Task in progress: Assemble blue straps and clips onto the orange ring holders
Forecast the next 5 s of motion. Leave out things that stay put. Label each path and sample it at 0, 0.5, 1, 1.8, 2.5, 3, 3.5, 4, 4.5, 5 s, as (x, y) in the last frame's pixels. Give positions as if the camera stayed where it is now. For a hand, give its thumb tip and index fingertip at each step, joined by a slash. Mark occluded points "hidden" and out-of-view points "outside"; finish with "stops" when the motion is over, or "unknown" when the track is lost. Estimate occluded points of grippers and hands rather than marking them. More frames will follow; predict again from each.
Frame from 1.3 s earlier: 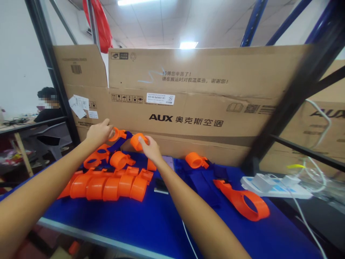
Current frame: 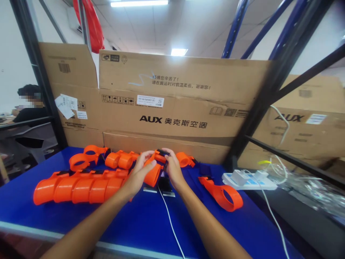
orange ring holder: (152, 171) (157, 189) (154, 194) (156, 196) (157, 195) (154, 193) (151, 191) (156, 200) (158, 207) (158, 203)
blue strap: hidden hidden hidden hidden hidden hidden (185, 175) (187, 175) (211, 237) (204, 219)
black clip: (163, 153) (164, 163) (160, 166) (160, 166) (160, 165) (156, 162) (152, 160) (161, 169) (167, 173) (162, 171)
left hand: (155, 161)/(155, 153) (159, 167)/(159, 163) (158, 168)/(157, 170) (158, 170)/(158, 166) (158, 168)/(159, 165) unknown
right hand: (165, 154)/(162, 149) (166, 175)/(165, 164) (166, 177)/(164, 179) (166, 177)/(169, 185) (166, 176)/(167, 184) (163, 177)/(164, 183) (172, 170)/(170, 172) (190, 168)/(189, 161) (210, 215)/(205, 210) (191, 192)/(189, 185)

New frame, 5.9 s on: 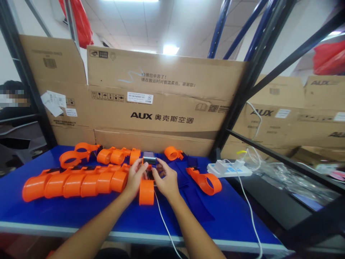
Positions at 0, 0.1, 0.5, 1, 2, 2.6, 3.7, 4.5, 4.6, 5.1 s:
orange ring holder: (147, 189) (147, 188) (149, 189) (149, 190) (148, 185) (146, 186) (147, 197) (145, 198) (145, 196) (146, 194)
black clip: (150, 160) (150, 160) (149, 162) (149, 162) (150, 163) (150, 164) (149, 167) (151, 168) (149, 166) (148, 165)
left hand: (148, 163)/(148, 161) (148, 163)/(148, 161) (150, 163)/(150, 162) (149, 163)/(150, 161) (150, 163)/(153, 166) (150, 163)/(153, 167) (151, 166)/(150, 167) (150, 165)/(151, 166) (148, 163)/(149, 164) (148, 163)/(148, 163)
right hand: (154, 168)/(155, 158) (154, 168)/(155, 158) (154, 169)/(152, 160) (155, 169)/(152, 160) (156, 173)/(153, 163) (155, 175)/(153, 165) (155, 173)/(152, 162) (159, 165)/(156, 172) (162, 162)/(158, 166) (168, 162)/(168, 163)

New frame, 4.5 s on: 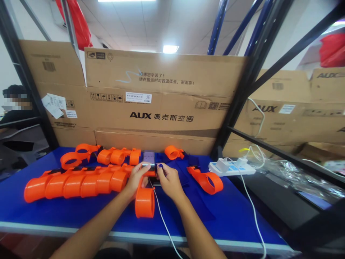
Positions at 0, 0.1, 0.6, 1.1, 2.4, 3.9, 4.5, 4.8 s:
orange ring holder: (145, 198) (145, 196) (146, 194) (146, 194) (141, 195) (147, 193) (138, 185) (139, 188)
black clip: (151, 168) (148, 165) (147, 165) (148, 166) (154, 174) hidden hidden (158, 178)
left hand: (149, 165)/(150, 166) (148, 163)/(149, 164) (147, 163)/(148, 163) (148, 163)/(148, 165) (138, 158)/(147, 169) (151, 165)/(150, 163) (138, 157)/(142, 165) (139, 159)/(143, 165)
right hand: (158, 165)/(155, 171) (162, 162)/(158, 165) (168, 162)/(168, 162) (170, 162)/(169, 161) (151, 174)/(149, 170) (156, 163)/(156, 162) (165, 164)/(165, 166) (155, 180)/(155, 180)

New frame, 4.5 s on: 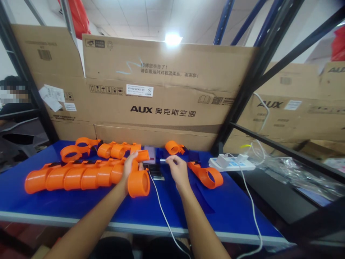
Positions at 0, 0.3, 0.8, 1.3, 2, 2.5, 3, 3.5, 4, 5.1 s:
orange ring holder: (139, 179) (139, 181) (142, 182) (154, 163) (135, 173) (125, 179) (116, 178) stops
orange ring holder: (73, 177) (73, 177) (73, 177) (73, 177) (75, 176) (67, 152) (86, 150) (143, 165) (149, 180) (147, 187)
black clip: hidden hidden hidden hidden hidden hidden (100, 130) (154, 155) (155, 156) (148, 159)
right hand: (166, 159)/(165, 161) (156, 174)/(156, 174) (156, 171)/(154, 170) (156, 172)/(153, 156) (136, 174)/(136, 164) (127, 183)/(126, 168) (124, 184)/(124, 172) (151, 158)/(152, 151) (153, 158)/(152, 152) (155, 168)/(153, 173)

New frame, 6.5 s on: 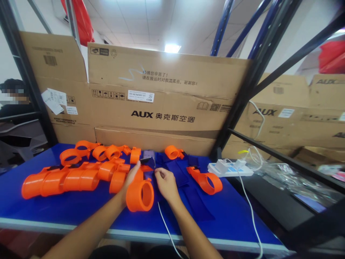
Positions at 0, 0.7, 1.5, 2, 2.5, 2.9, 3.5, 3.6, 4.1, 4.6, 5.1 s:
orange ring holder: (140, 192) (144, 201) (145, 200) (146, 192) (145, 196) (147, 197) (147, 192) (149, 192) (150, 195) (149, 195) (148, 200)
black clip: (145, 160) (153, 168) (152, 168) (147, 163) (148, 166) (148, 166) (149, 165) (149, 165) (147, 167) (145, 166) (148, 168)
left hand: (139, 158)/(146, 171) (150, 168)/(152, 169) (150, 168)/(150, 171) (147, 165)/(147, 166) (149, 166)/(149, 165) (150, 166)/(150, 167) (145, 162)/(148, 166) (147, 163)/(148, 165) (151, 168)/(150, 173) stops
right hand: (156, 170)/(152, 173) (182, 168)/(183, 160) (199, 191)/(200, 186) (151, 170)/(148, 163) (154, 174)/(153, 159) (156, 174)/(152, 161) (156, 173)/(152, 163) (155, 174)/(152, 163) (155, 176)/(153, 170) (155, 175)/(152, 167) (155, 175)/(152, 166)

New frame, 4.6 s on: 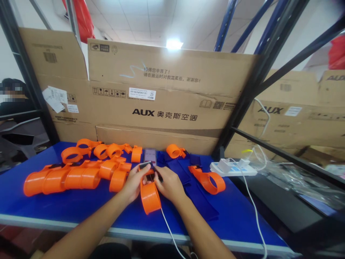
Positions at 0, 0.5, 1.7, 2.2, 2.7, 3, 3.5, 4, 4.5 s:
orange ring holder: (150, 194) (150, 199) (147, 199) (147, 199) (147, 199) (149, 200) (141, 197) (145, 197) (146, 201)
black clip: (147, 165) (149, 167) (151, 168) (151, 168) (151, 168) (153, 169) (157, 168) (161, 171) hidden
left hand: (150, 165)/(149, 167) (152, 167)/(152, 168) (152, 167)/(152, 169) (151, 167)/(151, 168) (152, 168)/(152, 168) (152, 166)/(152, 168) (141, 159)/(147, 168) (144, 162)/(147, 170) (150, 165)/(151, 171)
right hand: (157, 174)/(153, 166) (156, 174)/(153, 165) (162, 168)/(161, 164) (167, 164)/(165, 160) (164, 163)/(161, 161) (154, 174)/(152, 165) (158, 169)/(157, 163) (156, 168)/(152, 164) (153, 168)/(152, 167)

